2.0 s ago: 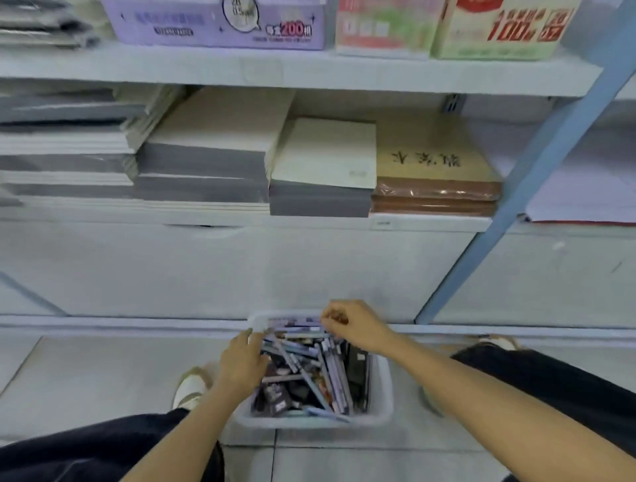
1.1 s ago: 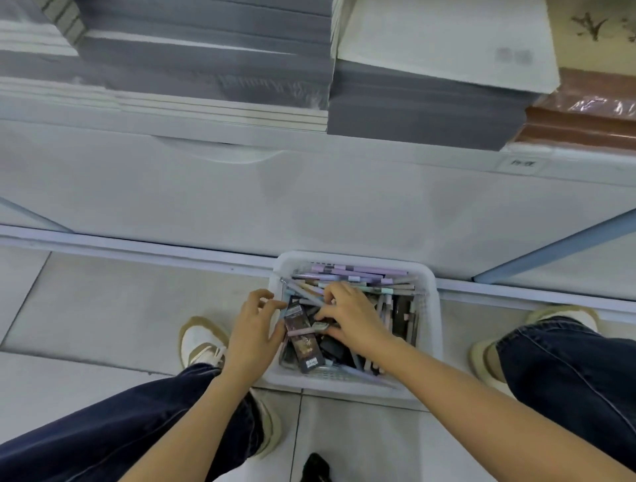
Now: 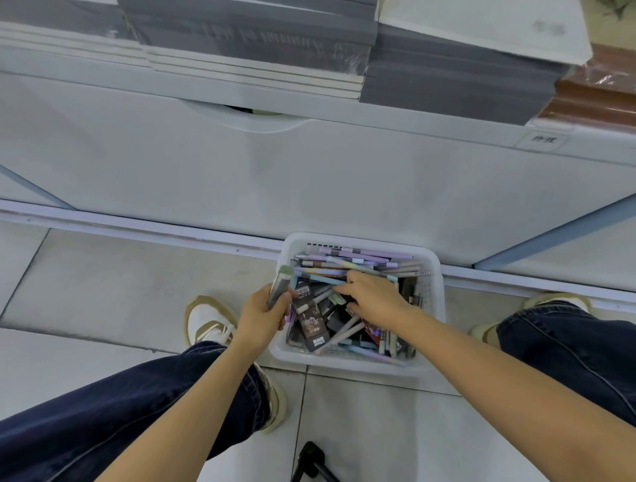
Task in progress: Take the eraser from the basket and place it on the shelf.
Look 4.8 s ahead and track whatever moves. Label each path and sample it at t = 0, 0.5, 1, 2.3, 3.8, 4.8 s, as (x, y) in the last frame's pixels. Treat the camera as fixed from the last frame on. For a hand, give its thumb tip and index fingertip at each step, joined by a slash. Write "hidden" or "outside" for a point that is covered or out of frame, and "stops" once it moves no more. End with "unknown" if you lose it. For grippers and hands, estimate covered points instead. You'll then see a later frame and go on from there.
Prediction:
dark printed lead refill box: (310, 318) (310, 318) (310, 319) (339, 223) hidden hidden
grey lead case with green cap: (280, 286) (298, 282) (261, 284) (246, 153) hidden hidden
grey lead case with green cap: hidden (343, 279) (273, 291) (272, 157) hidden hidden
left hand: (285, 293)/(291, 299) (313, 293)/(312, 295) (281, 291)/(280, 294) (301, 198)/(281, 192) unknown
right hand: (349, 300)/(331, 285) (343, 264)/(335, 263) (299, 302)/(309, 278) (333, 208)/(324, 165) unknown

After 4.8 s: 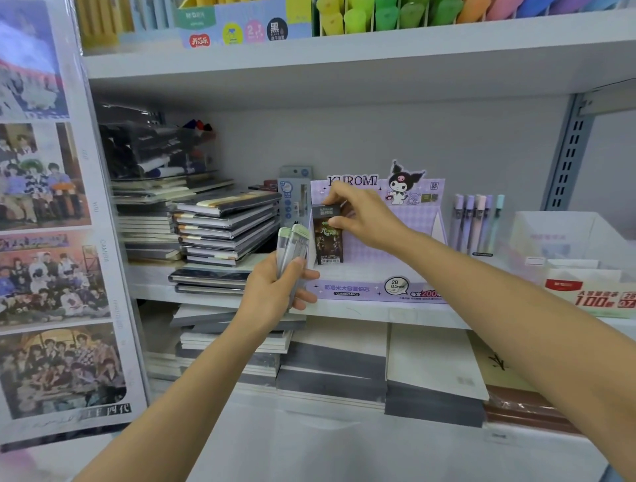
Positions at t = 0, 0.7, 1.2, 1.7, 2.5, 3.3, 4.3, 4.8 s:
grey lead case with green cap: (283, 251) (290, 248) (321, 243) (482, 259) (512, 261) (603, 197) (537, 241) (574, 242)
grey lead case with green cap: (296, 252) (307, 250) (364, 235) (613, 178) (530, 238) (571, 241) hidden hidden
left hand: (299, 256)/(306, 259) (310, 255)/(315, 255) (353, 249)/(349, 246) (493, 245)/(492, 248) (516, 254)/(522, 251) (545, 271)/(544, 231) (536, 309)/(551, 258) (505, 351)/(516, 318)
right hand: (331, 223)/(329, 209) (325, 207)/(324, 202) (371, 221)/(369, 203) (631, 151)/(629, 145) (536, 217)/(530, 208) (633, 180)/(628, 164) (540, 221)/(532, 212) (548, 278)/(530, 274)

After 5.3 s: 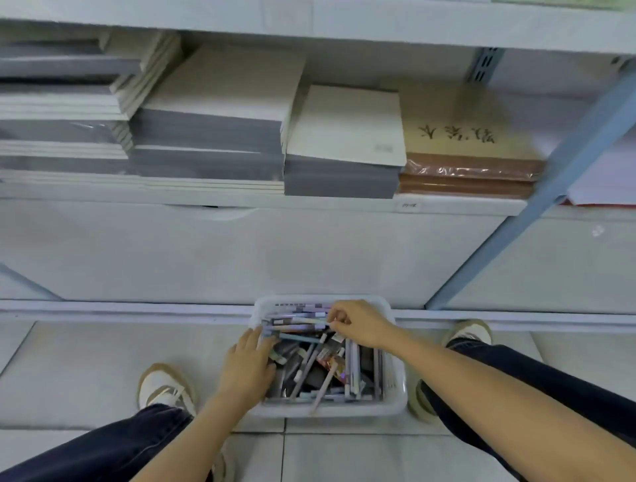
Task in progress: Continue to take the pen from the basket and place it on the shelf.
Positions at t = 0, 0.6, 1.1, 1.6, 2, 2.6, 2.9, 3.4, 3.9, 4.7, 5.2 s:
grey lead case with green cap: hidden hidden hidden hidden hidden (292, 321) (271, 313) (285, 304) (286, 294) (223, 89) outside
pale pink pen: hidden (346, 364) (315, 323) (285, 332) (286, 332) (291, 299) (266, 303) (291, 290) hidden hidden hidden
grey pen with white cap: hidden hidden hidden (334, 324) (333, 308) (330, 318) (331, 315) (340, 307) (345, 277) (356, 160) outside
blue and lavender pen: hidden hidden hidden hidden hidden (336, 366) (342, 365) (323, 332) (299, 279) (234, 38) outside
mint green pen: hidden hidden hidden hidden hidden hidden (296, 309) (298, 346) (313, 340) (269, 174) (326, 34)
left hand: (276, 354)/(275, 325) (274, 369)/(268, 348) (316, 344)/(322, 352) (283, 345)/(293, 345) (284, 346)/(294, 348) (302, 331)/(304, 342) (291, 311)/(290, 323) (302, 314)/(299, 334) (313, 301)/(316, 319) (281, 109)/(286, 131) outside
right hand: (333, 324)/(330, 323) (341, 362)/(349, 365) (310, 326)/(306, 324) (336, 367)/(329, 330) (327, 326)/(324, 322) (306, 310)/(301, 300) (303, 313)/(298, 312) (324, 268)/(311, 277) (359, 219)/(330, 243) (357, 185)/(339, 179) outside

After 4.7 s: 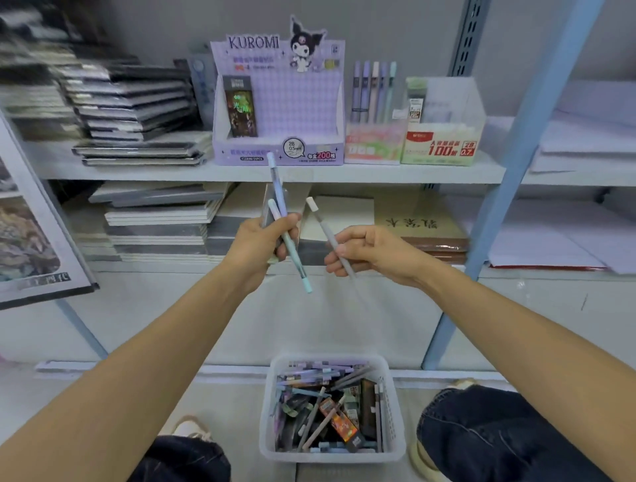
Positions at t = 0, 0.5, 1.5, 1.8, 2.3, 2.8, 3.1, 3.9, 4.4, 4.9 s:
grey lead case with green cap: (270, 209) (301, 138) (317, 73) (315, 80) (312, 81) (329, 78) (348, 66) (357, 78) (444, 29) (427, 86)
grey pen with white cap: (331, 238) (336, 181) (385, 70) stops
blue and lavender pen: (277, 189) (317, 115) (324, 46) (324, 52) (325, 53) (332, 57) (309, 58) (303, 28) (364, 11) (388, 35)
mint green pen: (290, 246) (315, 190) (326, 129) (324, 132) (322, 134) (330, 140) (317, 137) (321, 113) (350, 109) (349, 124)
left hand: (297, 216)/(299, 225) (331, 158)/(326, 175) (341, 92)/(337, 107) (341, 98)/(338, 110) (341, 99)/(336, 114) (348, 105)/(341, 118) (323, 95)/(326, 112) (319, 71)/(323, 87) (360, 58)/(366, 93) (376, 79)/(379, 97)
right hand: (337, 251)/(328, 249) (336, 153)/(328, 157) (392, 56)/(393, 53) (391, 61)/(391, 53) (385, 40)/(384, 39) (351, 53)/(345, 46) (385, 53)/(379, 47) (378, 93)/(370, 107) (457, 22)/(463, 9) (437, 74)/(442, 68)

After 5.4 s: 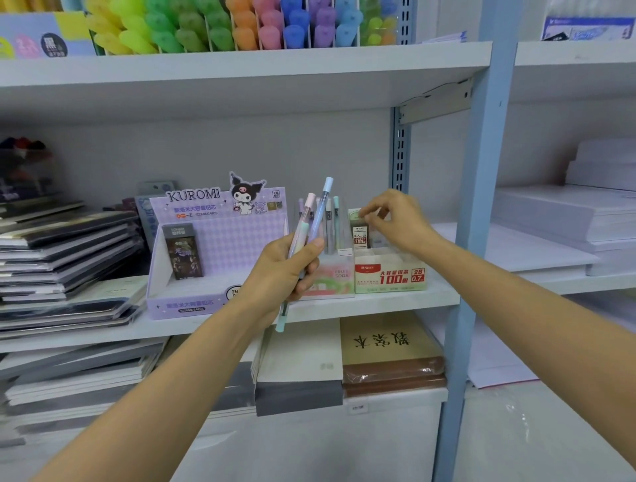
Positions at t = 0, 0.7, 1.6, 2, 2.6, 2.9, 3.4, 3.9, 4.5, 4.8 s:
pale pink pen: (302, 227) (269, 223) (288, 229) (290, 229) (287, 229) (285, 229) (288, 221) (282, 224) (243, 199) (280, 217)
blue and lavender pen: (320, 212) (308, 214) (333, 223) (338, 224) (336, 227) stops
mint green pen: (290, 278) (262, 281) (283, 249) (285, 250) (284, 250) (273, 278) (277, 273) (310, 209) (298, 234) (310, 200)
left hand: (322, 238)/(317, 252) (294, 238)/(295, 249) (295, 255)/(300, 254) (300, 254)/(301, 258) (300, 253)/(303, 257) (298, 251)/(305, 256) (296, 237)/(309, 245) (286, 236)/(305, 246) (282, 207)/(282, 223) (306, 234)/(304, 234)
right hand: (366, 214)/(361, 212) (323, 192)/(319, 180) (338, 200)/(340, 197) (338, 203)/(342, 197) (342, 193)/(337, 184) (333, 202)/(338, 203) (294, 212)/(299, 214) (334, 176)/(329, 175) (302, 240)/(296, 231) (310, 212)/(304, 206)

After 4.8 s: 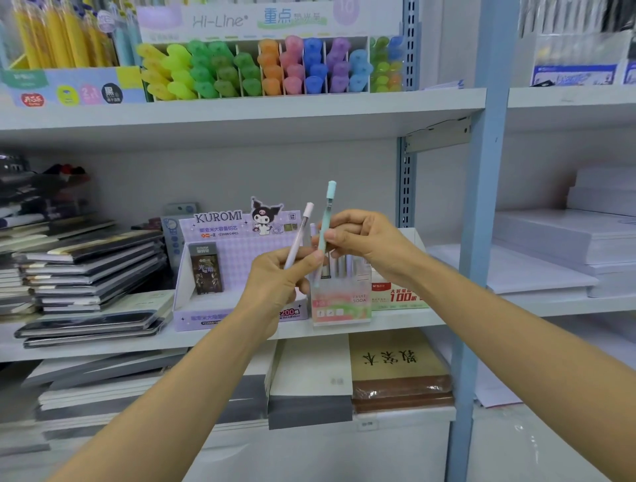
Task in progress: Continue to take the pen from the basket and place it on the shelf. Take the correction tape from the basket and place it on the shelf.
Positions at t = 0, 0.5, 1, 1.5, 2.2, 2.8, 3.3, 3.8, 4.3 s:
pale pink pen: (298, 238) (292, 228) (298, 238) (304, 240) (354, 234) (343, 244) (337, 252) hidden hidden
mint green pen: (325, 224) (343, 218) (353, 248) (349, 251) (349, 259) (349, 259) (349, 259) hidden hidden
left hand: (322, 254)/(319, 253) (294, 244)/(309, 248) (300, 251)/(311, 248) (302, 261)/(312, 254) (334, 309)/(335, 263) (331, 311)/(335, 266) (314, 311)/(320, 281) outside outside
right hand: (325, 234)/(319, 228) (357, 192)/(355, 189) (352, 227)/(355, 226) (350, 231)/(350, 222) (364, 213)/(361, 215) (341, 229)/(339, 213) (338, 230)/(334, 221) outside outside

